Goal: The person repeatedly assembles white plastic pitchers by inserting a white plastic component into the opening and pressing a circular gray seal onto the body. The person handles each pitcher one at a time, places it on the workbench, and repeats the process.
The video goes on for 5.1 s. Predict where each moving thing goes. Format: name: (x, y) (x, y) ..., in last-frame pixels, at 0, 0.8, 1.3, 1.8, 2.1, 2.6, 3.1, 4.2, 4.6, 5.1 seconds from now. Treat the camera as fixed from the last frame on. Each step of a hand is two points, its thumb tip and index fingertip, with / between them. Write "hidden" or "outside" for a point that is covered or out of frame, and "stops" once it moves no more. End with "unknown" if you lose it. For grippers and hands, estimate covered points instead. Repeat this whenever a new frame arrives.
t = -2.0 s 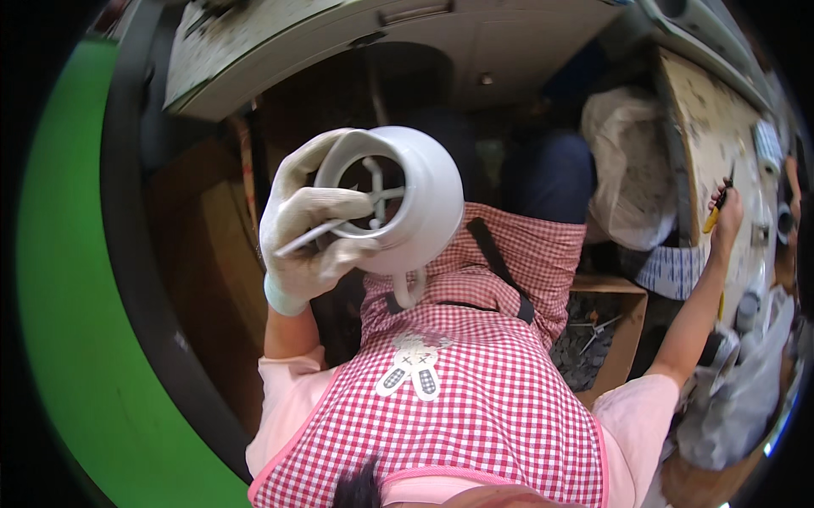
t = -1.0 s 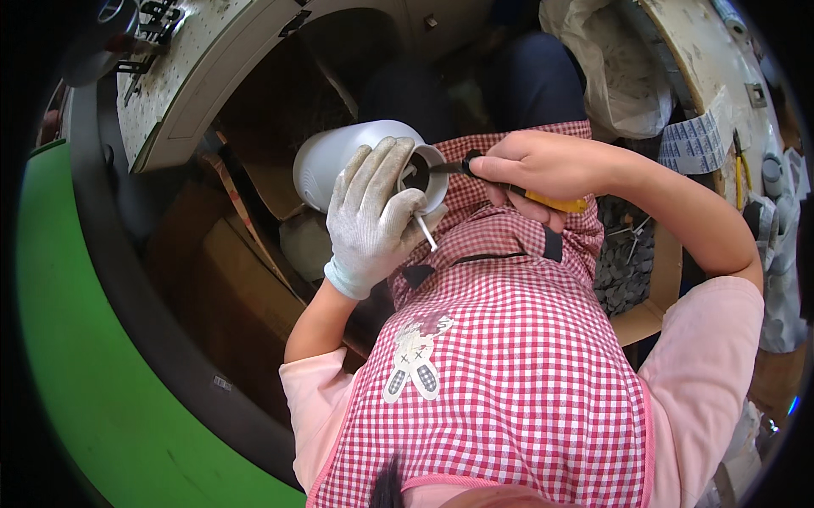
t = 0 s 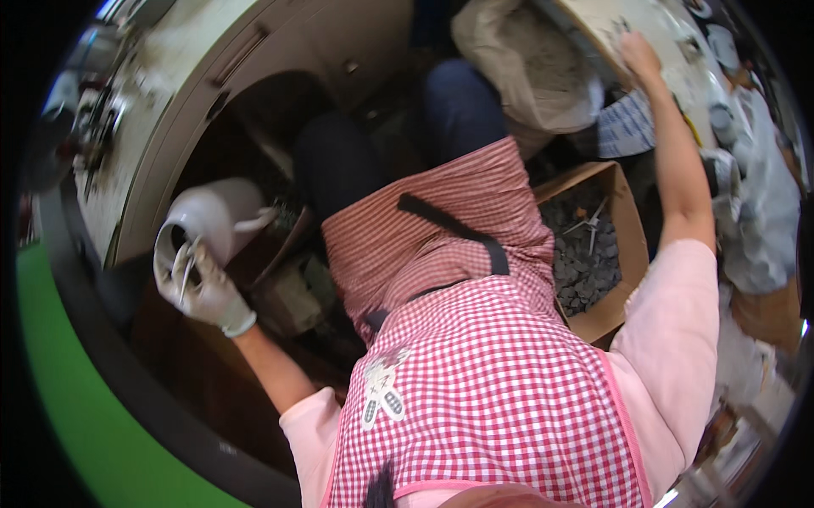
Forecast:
white plastic pitcher: (214, 218) (198, 246) (321, 196) (339, 199) (335, 203) (336, 172) (399, 176) (424, 195) (429, 204) (424, 194)
yellow-handled knife: (528, 143) (635, 46) stops
white cross-shaped plastic sprue: (186, 269) (148, 320) hidden hidden hidden hidden hidden hidden hidden hidden
left hand: (190, 241)/(180, 242) (154, 316)/(145, 304) (396, 245)/(279, 188) (410, 256)/(315, 197) (420, 255)/(333, 196) (278, 235)/(300, 182) (366, 243)/(385, 195) (364, 245)/(385, 209) (360, 247)/(389, 212) (352, 240)/(372, 206)
right hand: (618, 32)/(623, 38) (536, 82)/(539, 86) (447, 161)/(401, 148) (396, 242)/(362, 225) (421, 256)/(410, 236) (381, 65)/(381, 56) unknown

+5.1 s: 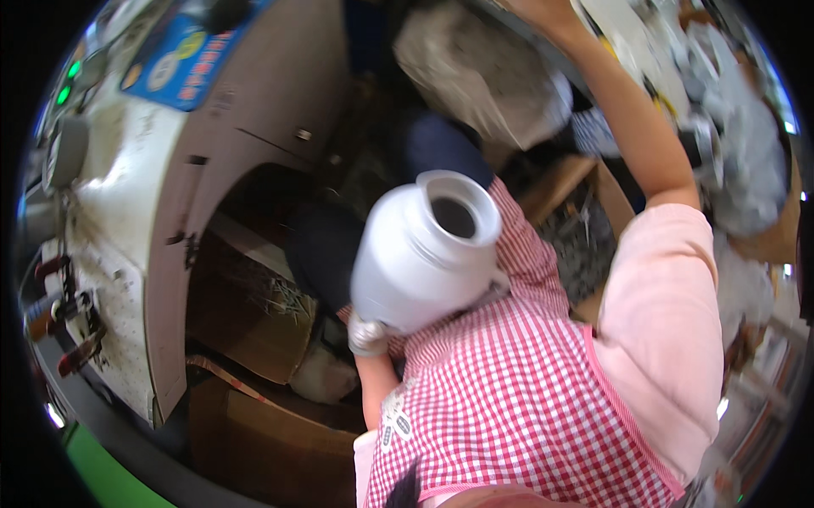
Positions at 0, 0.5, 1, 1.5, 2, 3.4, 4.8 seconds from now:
white plastic pitcher: (422, 254) (379, 245) (366, 263) (364, 272) (366, 270) (341, 285) (339, 306)
yellow-handled knife: (602, 41) (602, 41) (602, 41) (602, 41) (602, 41) (602, 41) (387, 332)
round gray disc: hidden hidden (566, 198) (403, 305) (409, 296) (370, 309) (347, 311)
left hand: (373, 326)/(375, 277) (364, 323)/(358, 287) (348, 341)/(344, 303) (379, 317)/(373, 288) (392, 308)/(379, 288) (371, 325)/(351, 304) (337, 337)/(334, 298)
right hand: outside (548, 215)/(547, 204) (565, 198)/(565, 195) (412, 302)/(399, 289) (409, 294)/(423, 288) (384, 314)/(408, 273) (406, 308)/(351, 298)

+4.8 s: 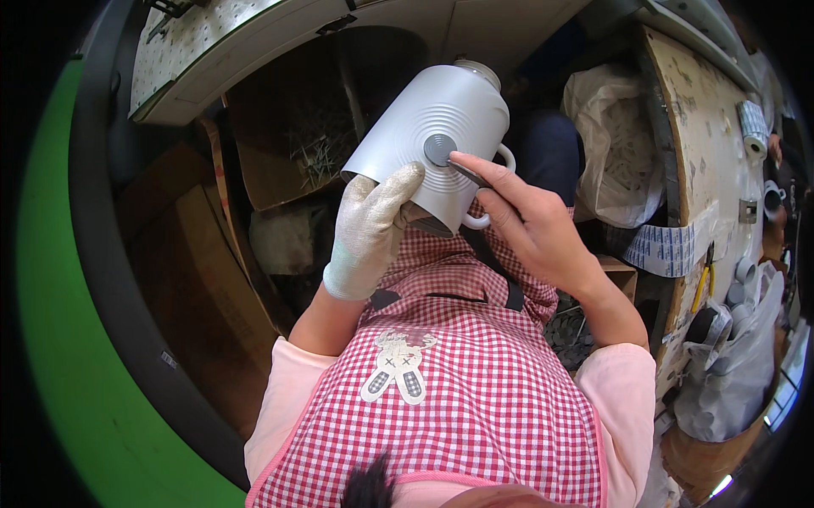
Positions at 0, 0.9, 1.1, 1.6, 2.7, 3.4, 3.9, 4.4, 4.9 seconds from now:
white plastic pitcher: (430, 146) (443, 140) (464, 141) (459, 138) hidden hidden hidden hidden hidden
white plastic pitcher: hidden hidden hidden hidden hidden hidden hidden (264, 399) (279, 392)
yellow-handled knife: (476, 177) (567, 216) (585, 224) (589, 161) (710, 190) stops
round gray disc: (440, 150) (474, 158) (449, 175) (433, 163) hidden hidden hidden hidden hidden
left hand: (408, 160)/(424, 144) (467, 181)/(468, 164) (441, 186)/(444, 162) (432, 157)/(422, 135) unknown
right hand: (481, 194)/(459, 141) (499, 208)/(485, 163) (576, 167)/(565, 136) (557, 121)/(572, 100) (654, 138)/(661, 123) (536, 142)/(541, 130) (545, 140)/(548, 128) (561, 138)/(564, 122) (555, 133)/(556, 118)

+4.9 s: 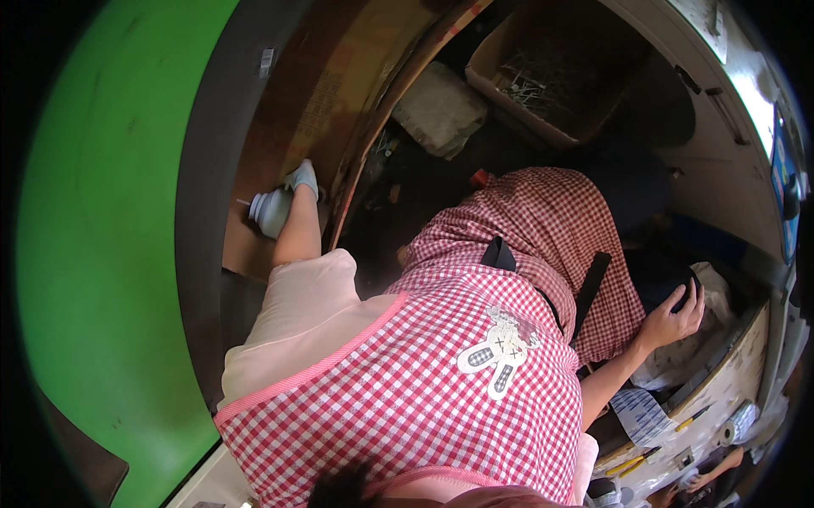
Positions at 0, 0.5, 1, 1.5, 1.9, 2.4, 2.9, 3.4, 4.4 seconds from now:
white plastic pitcher: (276, 211) (710, 219) (706, 418) (732, 278) (703, 278) (667, 259) (693, 274) (770, 308) (729, 282)
yellow-handled knife: (691, 420) (691, 420) (691, 420) (705, 403) (669, 287) (627, 266) (586, 290) (648, 355) (696, 418)
white cross-shaped plastic sprue: (243, 202) (738, 194) (658, 229) (645, 212) (630, 235) (585, 298) (572, 260) hidden hidden
left hand: (305, 155)/(292, 168) (561, 204)/(604, 213) (644, 257)/(663, 231) (616, 283)/(658, 216) (608, 281)/(640, 243) (594, 293)/(607, 270) (600, 252)/(602, 231) (607, 118)/(619, 85) (619, 285)/(705, 187)
right hand: (684, 287)/(692, 280) (690, 279)/(696, 220) (680, 326)/(691, 312) (709, 401)/(707, 391) (655, 299)/(677, 284) (622, 281)/(615, 295) (596, 250)/(577, 283) (713, 400)/(714, 399) (684, 358)/(690, 350)

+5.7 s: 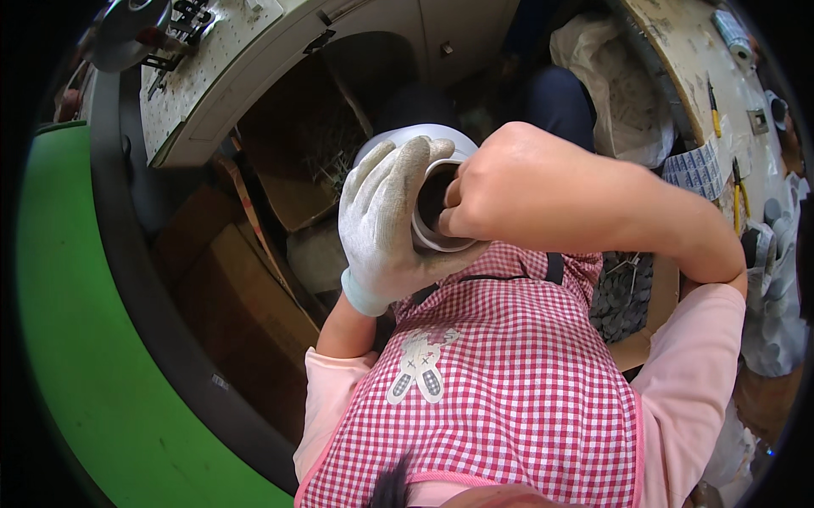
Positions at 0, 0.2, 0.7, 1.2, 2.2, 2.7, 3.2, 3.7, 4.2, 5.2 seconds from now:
white plastic pitcher: (127, 32) (127, 32) (127, 32) (127, 32) hidden hidden hidden outside hidden hidden
white plastic pitcher: (422, 171) (423, 171) (432, 182) (454, 149) (462, 126) (497, 145) (493, 157) (498, 165) (471, 133) (467, 126)
left hand: (481, 237)/(430, 144) (479, 244)/(433, 137) (470, 236)/(431, 120) (332, 147)/(345, 140) (403, 189)/(436, 148) (425, 185)/(461, 155) (417, 190)/(455, 165) (412, 191)/(449, 171) (396, 182)/(430, 158) (452, 185)/(459, 161)
right hand: (487, 213)/(461, 212) (490, 216)/(473, 215) (485, 208)/(486, 198) (536, 98)/(525, 100) unknown

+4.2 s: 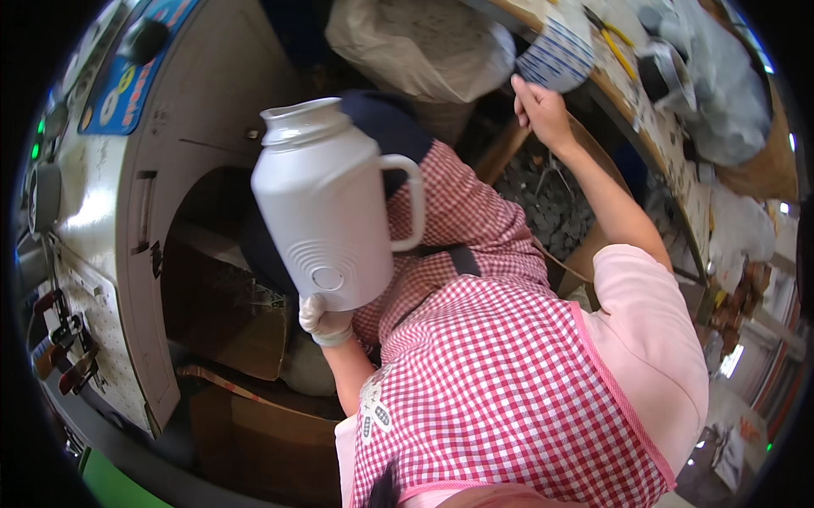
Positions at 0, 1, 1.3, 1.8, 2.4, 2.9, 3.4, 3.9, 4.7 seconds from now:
white plastic pitcher: (324, 206) (310, 237) (303, 243) (304, 238) (316, 235) (304, 245) (299, 244) (268, 253) (263, 278)
round gray disc: hidden (402, 201) (341, 264) (349, 256) (363, 254) (337, 264) (316, 272) (259, 288) (275, 267)
left hand: (306, 307)/(313, 254) (342, 292)/(331, 266) (345, 291)/(328, 264) (351, 286)/(330, 261) (354, 267)/(327, 249) (329, 274)/(308, 258) (326, 281)/(296, 265) (259, 306)/(250, 280) (278, 307)/(268, 275)
right hand: (510, 83)/(515, 111) (426, 196)/(426, 193) (347, 263)/(334, 252) (347, 251)/(360, 241) (357, 248)/(377, 242) (329, 258)/(347, 208) (330, 267)/(344, 210) outside (344, 253)/(290, 264)

